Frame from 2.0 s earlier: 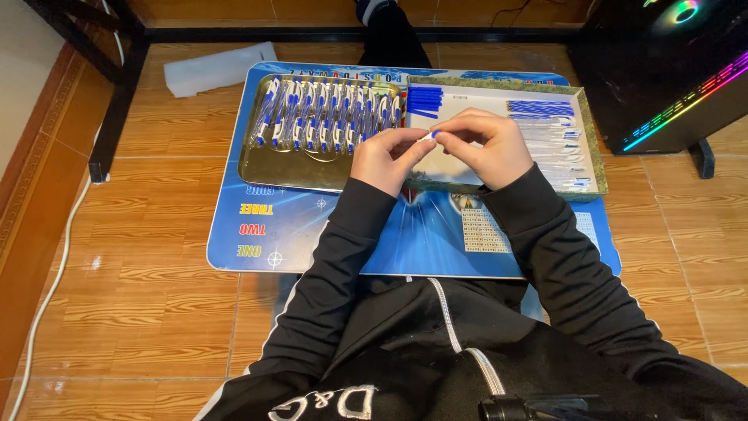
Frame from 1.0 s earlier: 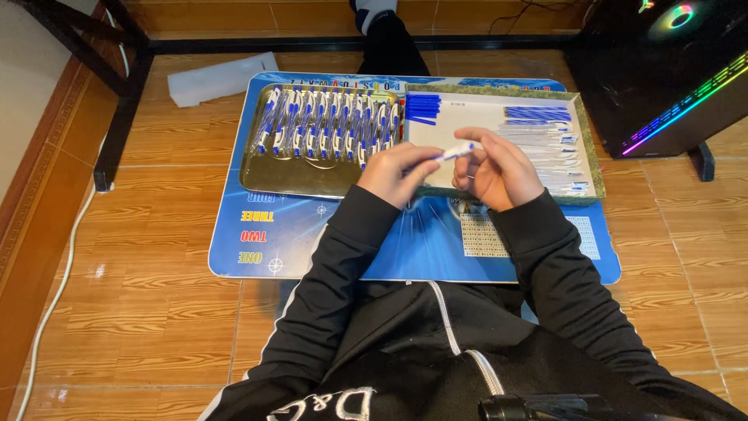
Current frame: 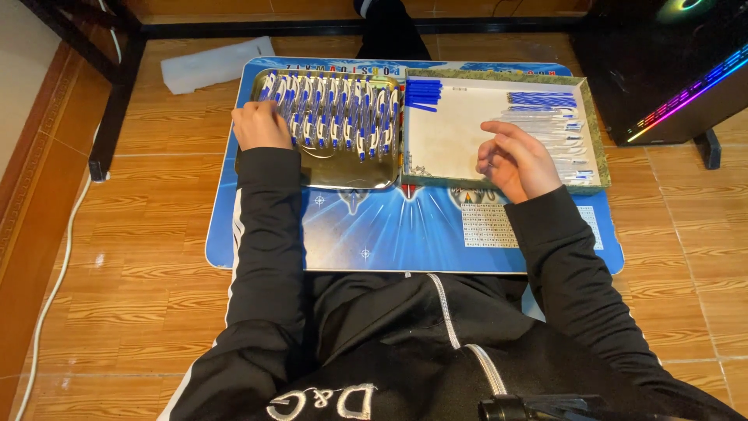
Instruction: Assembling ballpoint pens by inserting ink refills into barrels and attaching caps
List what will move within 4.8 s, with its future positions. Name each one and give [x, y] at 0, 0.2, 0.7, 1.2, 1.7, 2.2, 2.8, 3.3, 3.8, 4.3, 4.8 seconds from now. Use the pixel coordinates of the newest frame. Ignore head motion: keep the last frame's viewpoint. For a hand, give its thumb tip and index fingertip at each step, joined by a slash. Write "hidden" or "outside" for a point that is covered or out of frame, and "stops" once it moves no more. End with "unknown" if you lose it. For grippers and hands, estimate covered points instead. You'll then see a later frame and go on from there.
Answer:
clear pen barrel with white clip: hidden hidden hidden [526, 156] [531, 137] [425, 129] [391, 176] [389, 182] [389, 182] [392, 149] [399, 156]
left hand: [273, 113]/[275, 108] [278, 114]/[278, 112] [280, 114]/[277, 111] [287, 110]/[281, 112] [286, 101]/[278, 98] [412, 141]/[413, 122] [396, 144]/[404, 155] [399, 149]/[410, 157] [399, 150]/[411, 159] [409, 143]/[414, 124] [422, 147]/[426, 140]
right hand: [500, 136]/[487, 122] [499, 135]/[488, 129] [512, 165]/[514, 151] [513, 162]/[513, 153] [514, 146]/[513, 137] [481, 113]/[472, 105] [416, 173]/[414, 156] [414, 169]/[411, 149] [413, 170]/[416, 157] [431, 139]/[436, 132] [430, 141]/[432, 133]

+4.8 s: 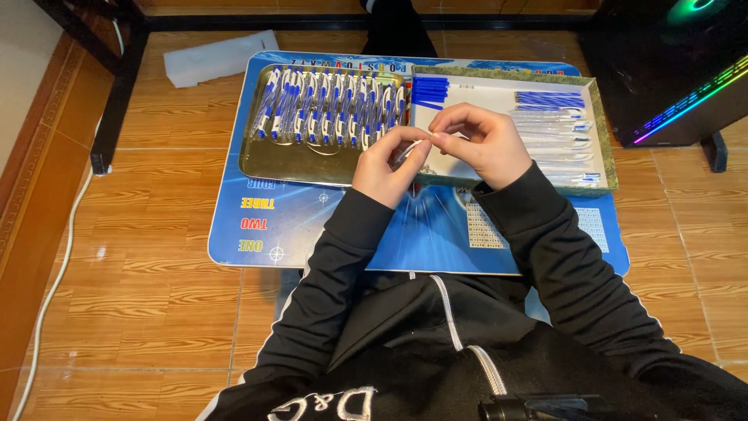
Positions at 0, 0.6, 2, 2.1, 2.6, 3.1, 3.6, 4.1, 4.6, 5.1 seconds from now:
clear pen barrel with white clip: [403, 154] [401, 157] [401, 156] [404, 158] [406, 158] [401, 155] [398, 158] [396, 155] [384, 147] [413, 151]
thin blue ink refill: hidden hidden [485, 133] [472, 140] [465, 144] [419, 144] hidden hidden hidden hidden
blue plastic pen plunger: hidden hidden hidden hidden hidden hidden hidden [435, 103] [431, 126] [445, 122]
left hand: [427, 146]/[430, 138] [424, 154]/[427, 144] [424, 149]/[424, 145] [427, 150]/[430, 146] [431, 152]/[431, 147] [420, 152]/[418, 146] [420, 152]/[418, 149] [418, 151]/[413, 145] [403, 131]/[404, 128] [428, 124]/[429, 127]
right hand: [434, 139]/[437, 131] [530, 94]/[533, 89] [497, 135]/[490, 128] [482, 140]/[477, 136] [478, 142]/[471, 139] [454, 86]/[437, 78] [433, 109]/[434, 102] [444, 98]/[438, 95] [450, 117]/[446, 115] [466, 105]/[455, 106]

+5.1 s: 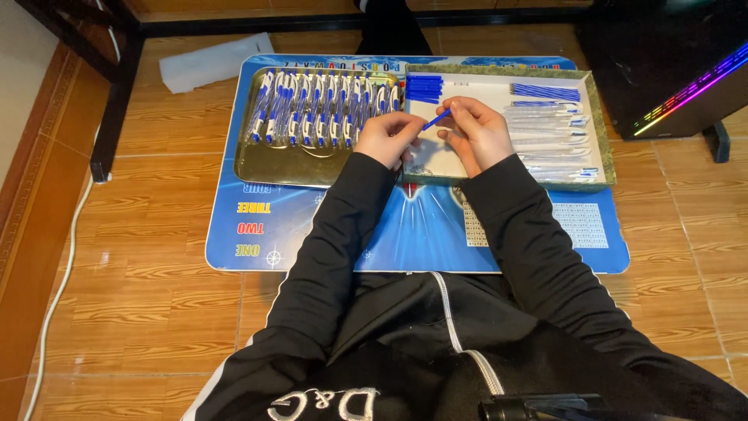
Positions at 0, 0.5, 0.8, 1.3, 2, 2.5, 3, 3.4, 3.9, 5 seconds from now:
clear pen barrel with white clip: [404, 150] [401, 160] [405, 160] [403, 160] [401, 151] [363, 109] [296, 75] [292, 77] hidden hidden
left hand: [418, 122]/[420, 125] [413, 133]/[417, 133] [417, 138]/[419, 139] [416, 138]/[417, 141] [411, 130]/[408, 116] [367, 94]/[370, 82] [301, 80]/[291, 58] [299, 83]/[287, 83] [299, 95]/[282, 89] outside/[610, 285]
right hand: [456, 102]/[445, 104] [447, 107]/[439, 107] [442, 111]/[435, 106] [435, 118]/[438, 113] [423, 126]/[414, 137] [436, 114]/[421, 110] stops

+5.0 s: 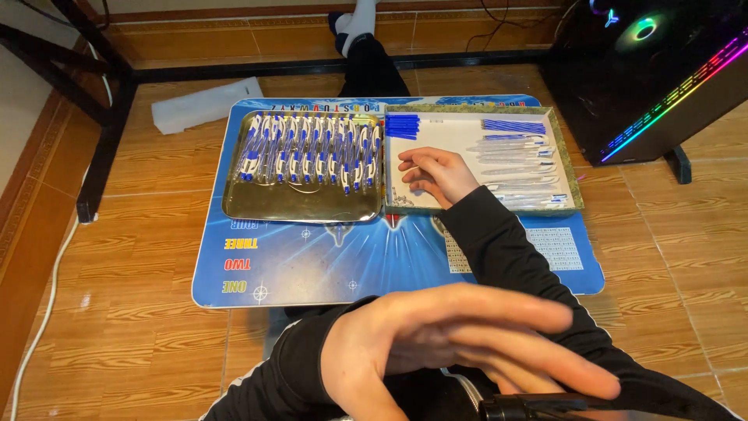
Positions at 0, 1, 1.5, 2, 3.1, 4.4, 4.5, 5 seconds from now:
clear pen barrel with white clip: hidden hidden hidden hidden [362, 161] [382, 172] stops
left hand: outside/[557, 316] outside/[556, 322] outside/[546, 357] [408, 370]/[512, 318] [355, 151]/[361, 148] [401, 168]/[404, 160] stops
right hand: [417, 159]/[402, 158] [416, 158]/[402, 158] [495, 173]/[499, 163] [511, 186]/[512, 180] [425, 143]/[424, 125] [413, 148]/[404, 139] [408, 151]/[399, 141] [408, 150]/[398, 137]

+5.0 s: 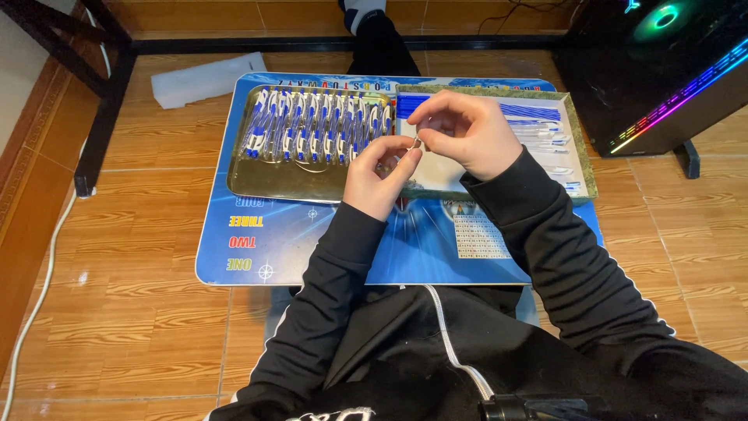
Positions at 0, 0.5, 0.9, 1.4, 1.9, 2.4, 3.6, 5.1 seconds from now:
clear pen barrel with white clip: [397, 156] [392, 156] [387, 152] [388, 159] [390, 160] [391, 159] [398, 173] [387, 174]
thin blue ink refill: hidden hidden hidden hidden hidden hidden [489, 139] [444, 131]
left hand: [418, 152]/[416, 144] [414, 150]/[412, 139] [410, 146]/[409, 136] [413, 149]/[414, 141] [409, 152]/[413, 142] [413, 153]/[416, 143] [420, 171]/[419, 160] [408, 162]/[403, 156]
right hand: [424, 133]/[414, 118] [424, 134]/[413, 120] [420, 136]/[408, 124] [426, 146]/[413, 130] [504, 110]/[502, 108] [509, 111]/[511, 112] [481, 116]/[470, 110] [434, 131]/[425, 143]

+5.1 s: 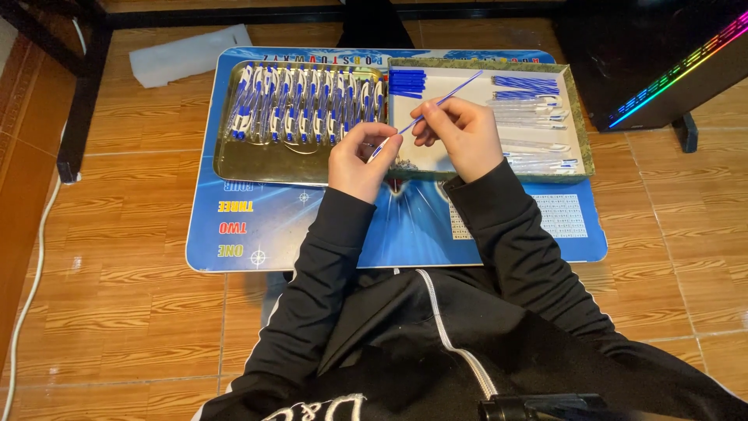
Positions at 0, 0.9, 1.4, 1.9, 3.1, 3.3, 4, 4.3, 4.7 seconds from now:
clear pen barrel with white clip: [378, 151] [374, 133] [376, 135] [377, 135] [371, 137] [369, 138] [378, 144] [384, 148] [385, 146]
blue plastic pen plunger: hidden hidden hidden hidden hidden [407, 99] [423, 112] [426, 118] [415, 125]
left hand: [399, 138]/[394, 132] [385, 130]/[387, 115] [388, 133]/[390, 119] [388, 133]/[390, 119] [385, 134]/[386, 121] [386, 134]/[385, 122] [398, 138]/[399, 131] [405, 145]/[406, 136] [407, 141]/[405, 131]
right hand: [427, 103]/[418, 117] [402, 127]/[401, 118] [397, 123]/[398, 103] [395, 120]/[397, 91] [400, 108]/[403, 108] [399, 108]/[399, 104] [406, 127]/[405, 120] [404, 133]/[405, 130] [424, 111]/[419, 105]

